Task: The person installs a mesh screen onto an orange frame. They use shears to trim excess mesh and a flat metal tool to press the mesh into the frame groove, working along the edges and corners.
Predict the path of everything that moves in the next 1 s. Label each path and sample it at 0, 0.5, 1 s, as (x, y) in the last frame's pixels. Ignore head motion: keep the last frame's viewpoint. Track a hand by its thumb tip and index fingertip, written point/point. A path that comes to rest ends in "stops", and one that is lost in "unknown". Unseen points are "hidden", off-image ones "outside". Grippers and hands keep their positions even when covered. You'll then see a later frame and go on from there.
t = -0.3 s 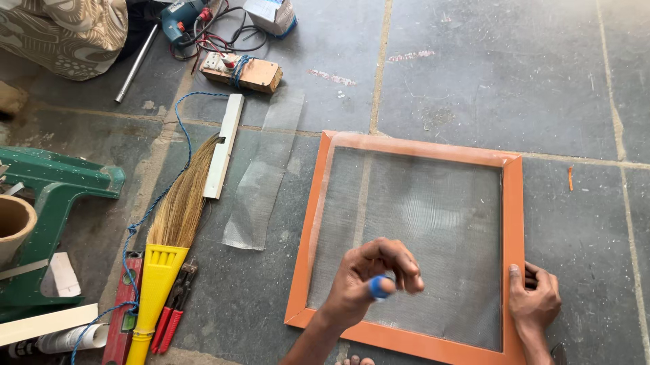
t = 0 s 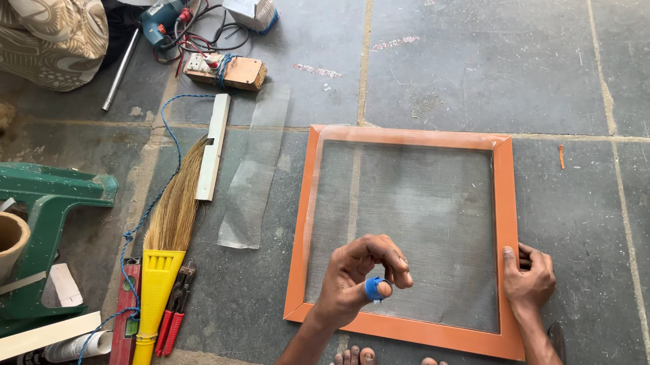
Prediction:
left hand: (390, 286)/(398, 268) (391, 265)/(408, 251) (384, 15)/(384, 19)
right hand: (508, 249)/(519, 249) (504, 247)/(514, 248) (504, 192)/(511, 194)

